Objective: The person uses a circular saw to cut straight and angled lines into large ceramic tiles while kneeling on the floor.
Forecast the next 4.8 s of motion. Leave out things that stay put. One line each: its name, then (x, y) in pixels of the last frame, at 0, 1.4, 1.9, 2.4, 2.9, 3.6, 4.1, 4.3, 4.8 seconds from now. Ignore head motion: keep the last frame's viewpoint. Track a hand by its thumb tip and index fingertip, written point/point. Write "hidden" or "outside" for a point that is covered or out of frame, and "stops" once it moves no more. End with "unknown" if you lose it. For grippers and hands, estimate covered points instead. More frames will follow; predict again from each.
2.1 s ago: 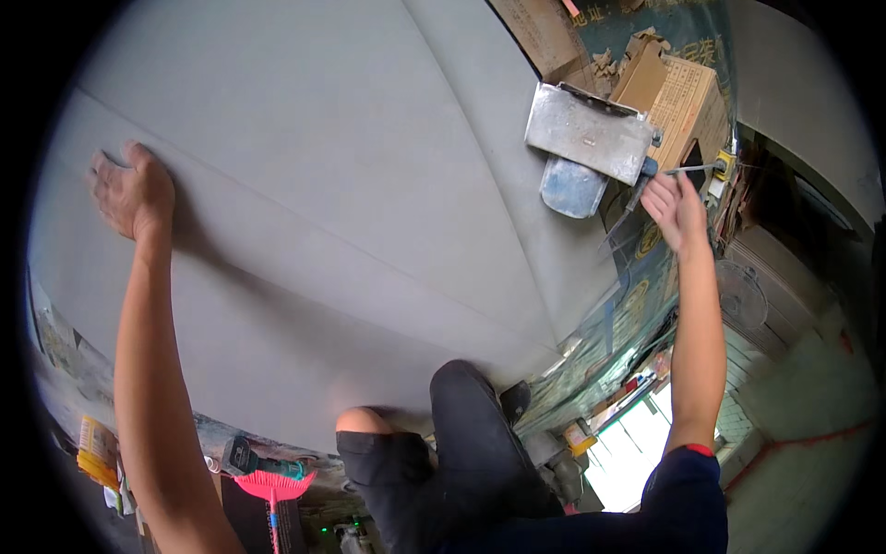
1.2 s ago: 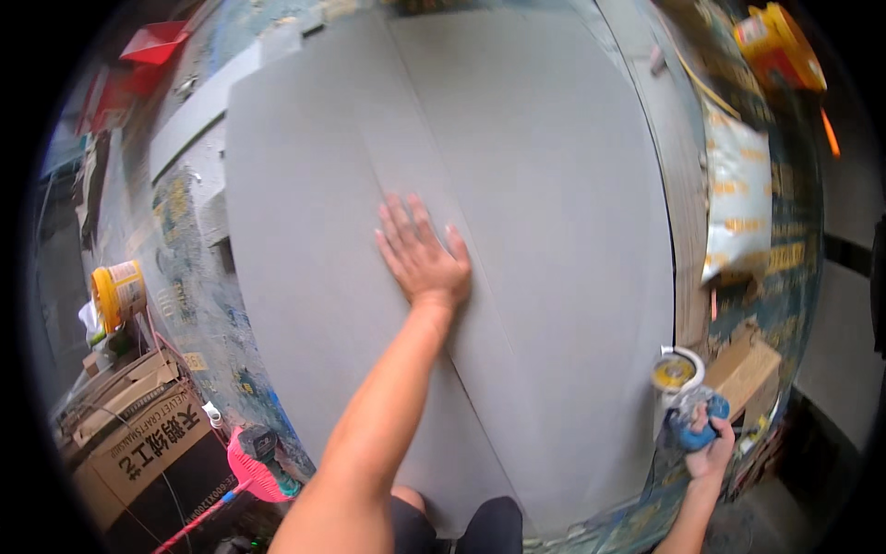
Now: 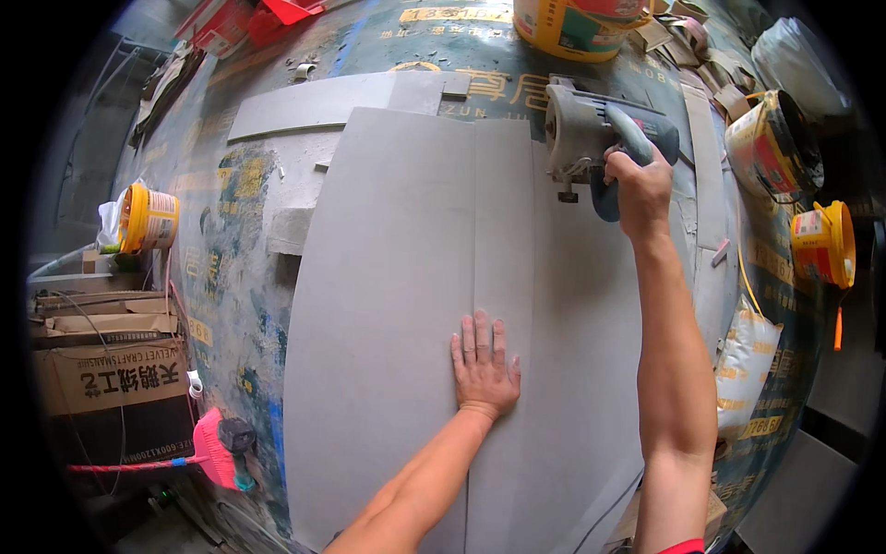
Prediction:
blue and silver circular saw: (606, 143) (594, 143) (586, 141) (586, 154) (589, 191) (596, 293) (588, 385) (582, 419) (566, 488)
right hand: (616, 152)/(611, 150) (600, 150)/(597, 144) (594, 147)/(591, 138) (597, 163)/(595, 157) (602, 204)/(601, 195) (607, 321)/(601, 317) (592, 430)/(592, 415) (582, 464)/(585, 451) (560, 532)/(565, 520)

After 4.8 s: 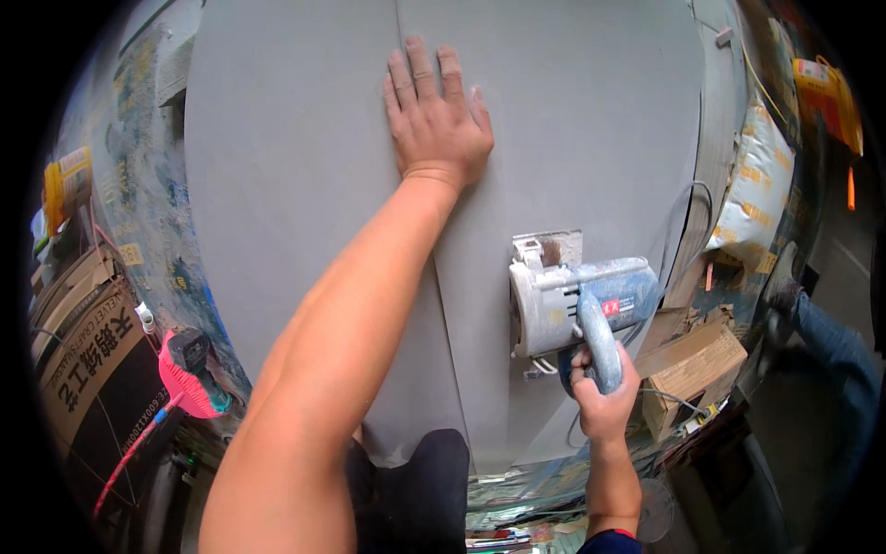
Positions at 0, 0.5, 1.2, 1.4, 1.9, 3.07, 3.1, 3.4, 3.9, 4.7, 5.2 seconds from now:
blue and silver circular saw: (579, 305) (586, 415) (581, 420) (582, 392) (572, 310) (551, 405) (549, 407) (543, 428) (538, 443) stops
long narrow gray tile strip: (455, 138) (455, 138) (461, 262) (465, 269) (465, 276) (479, 301) (478, 305) (479, 310) (479, 310) (500, 297) (509, 285)
left hand: (474, 94)/(445, 47) (467, 73)/(441, 31) (467, 343)/(460, 305) (467, 347)/(465, 313) (467, 352)/(466, 317) (469, 354)/(466, 319) (469, 354)/(466, 320) (469, 350)/(464, 321) (469, 341)/(467, 312) (508, 300)/(513, 263) (497, 284)/(510, 256)
right hand: (581, 376)/(584, 356) (577, 467)/(583, 457) (579, 456)/(581, 449) (584, 431)/(585, 424) (581, 363)/(578, 351) (553, 441)/(553, 432) (552, 444)/(552, 435) (543, 461)/(544, 452) (539, 474)/(541, 466) (540, 473)/(543, 462) (536, 478)/(539, 469)

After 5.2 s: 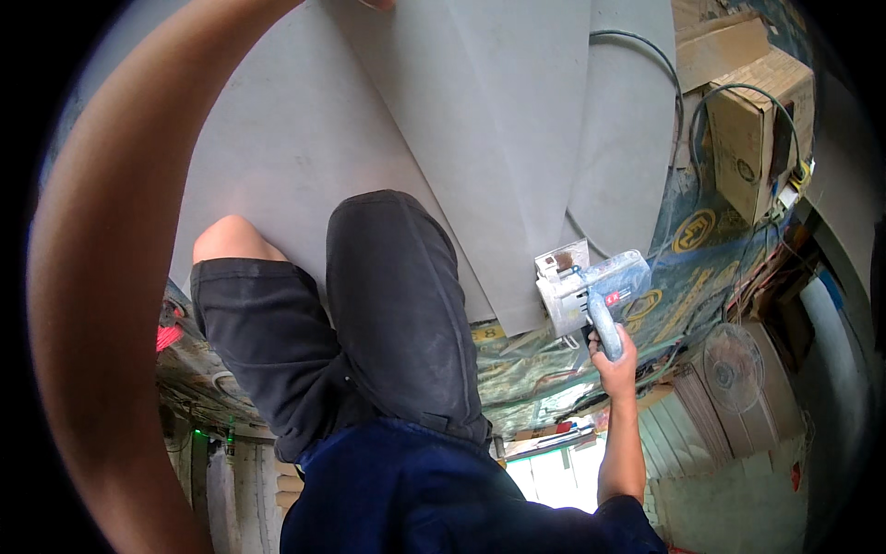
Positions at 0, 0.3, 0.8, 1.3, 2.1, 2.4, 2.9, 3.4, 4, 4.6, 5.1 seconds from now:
blue and silver circular saw: (588, 291) (588, 296) (588, 310) (594, 264) (635, 205) stops
long narrow gray tile strip: (401, 25) (412, 25) (410, 14) (346, 8) outside outside outside (244, 33) (151, 48) (85, 206) (117, 159)
left hand: (365, 18)/outside outside outside (326, 7)/outside (335, 13)/outside (360, 20)/outside (321, 10)/(373, 12) (227, 116)/(279, 91) (124, 75)/(143, 62) (195, 333)/(216, 326) (208, 292)/(219, 268)
right hand: (596, 351)/(596, 334) (592, 351)/(595, 338) (589, 361)/(593, 345) (614, 299)/(614, 282) (682, 257)/(680, 254) (502, 265)/(508, 266) (509, 326)/(521, 312) (516, 339)/(525, 327) (335, 395)/(335, 358) (232, 351)/(229, 331) (363, 335)/(355, 315)

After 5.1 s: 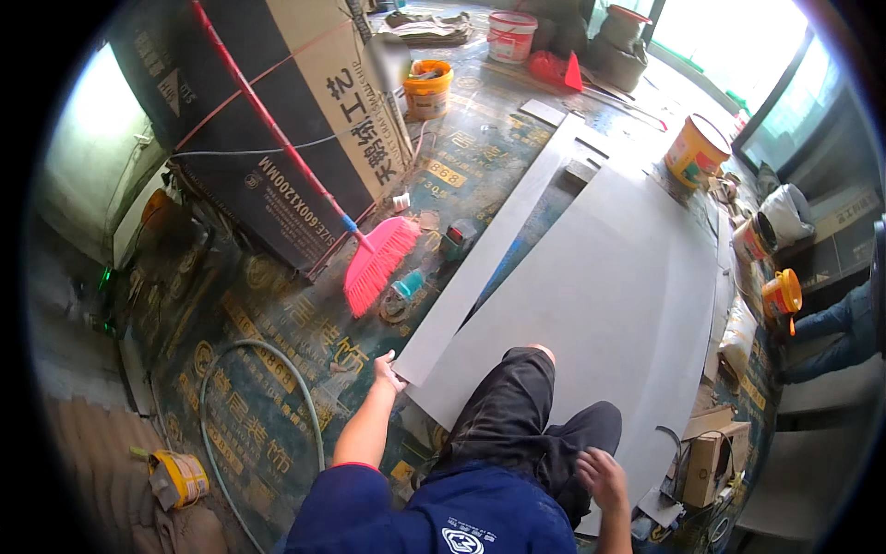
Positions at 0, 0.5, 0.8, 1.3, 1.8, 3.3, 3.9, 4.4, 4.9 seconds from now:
blue and silver circular saw: (659, 510) (659, 510) (659, 510) (659, 510) (659, 510) (648, 510) (858, 417) (792, 327) (710, 260)
long narrow gray tile strip: (491, 242) (452, 235) (463, 236) (465, 204) stops
left hand: (392, 347)/(407, 354) (352, 320)/(362, 322) (365, 333)/(376, 334) (370, 312)/(366, 319) (405, 354)/(401, 357) (528, 332)/(510, 302) (536, 323)/(524, 298) (531, 327)/(525, 300) (584, 243)/(571, 221)
right hand: (602, 455)/(591, 451) (588, 530)/(583, 534) (587, 518)/(586, 523) (568, 526)/(564, 528) (562, 539)/(557, 539) (669, 517)/(664, 518) unknown

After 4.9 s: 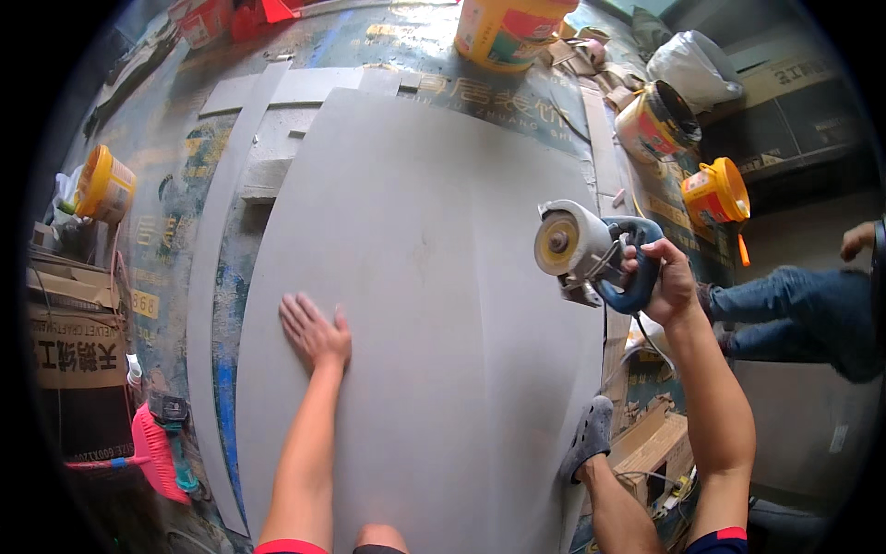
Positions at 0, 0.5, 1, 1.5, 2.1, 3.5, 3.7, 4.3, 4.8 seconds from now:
blue and silver circular saw: (588, 252) (555, 173) (524, 126) (517, 116) stops
left hand: (336, 309)/(295, 295) (318, 238)/(279, 231) (315, 230)/(280, 217) (314, 231)/(278, 217) unknown
right hand: (647, 243)/(632, 240) (585, 164)/(583, 158) (537, 119)/(536, 118) (526, 107)/(526, 107) (523, 105)/(522, 105) (522, 107)/(522, 107) (521, 109)/(522, 108) (524, 112)/(524, 112) (524, 116)/(524, 114)

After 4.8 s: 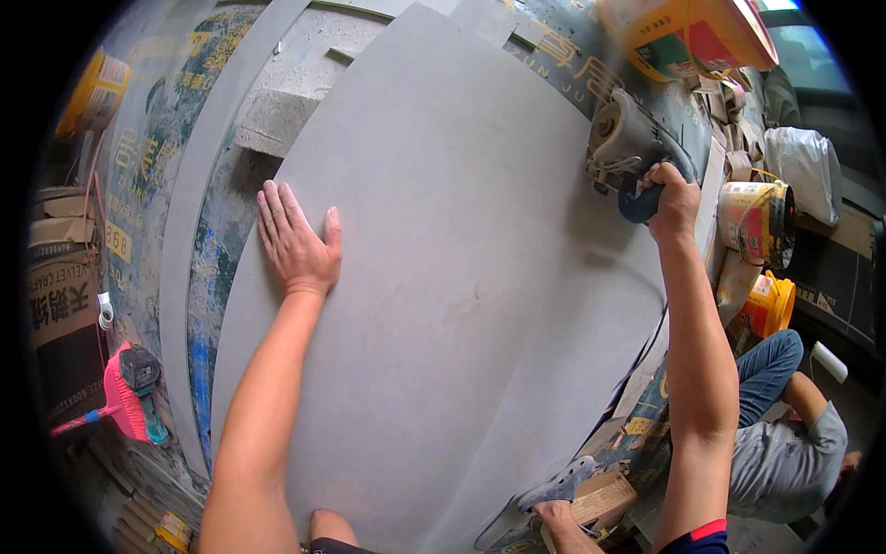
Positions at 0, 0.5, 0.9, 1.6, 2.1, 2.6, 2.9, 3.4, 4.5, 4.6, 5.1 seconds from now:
blue and silver circular saw: (634, 151) (634, 153) (634, 156) (630, 163) (627, 167) (626, 175) (625, 179) (626, 182) (625, 195) stops
right hand: (656, 169)/(658, 166) (656, 170)/(658, 170) (656, 175)/(659, 175) (658, 181)/(657, 180) (657, 182)/(657, 185) (658, 191)/(658, 191) (659, 194)/(659, 194) (658, 199)/(659, 197) (657, 208)/(656, 207) stops

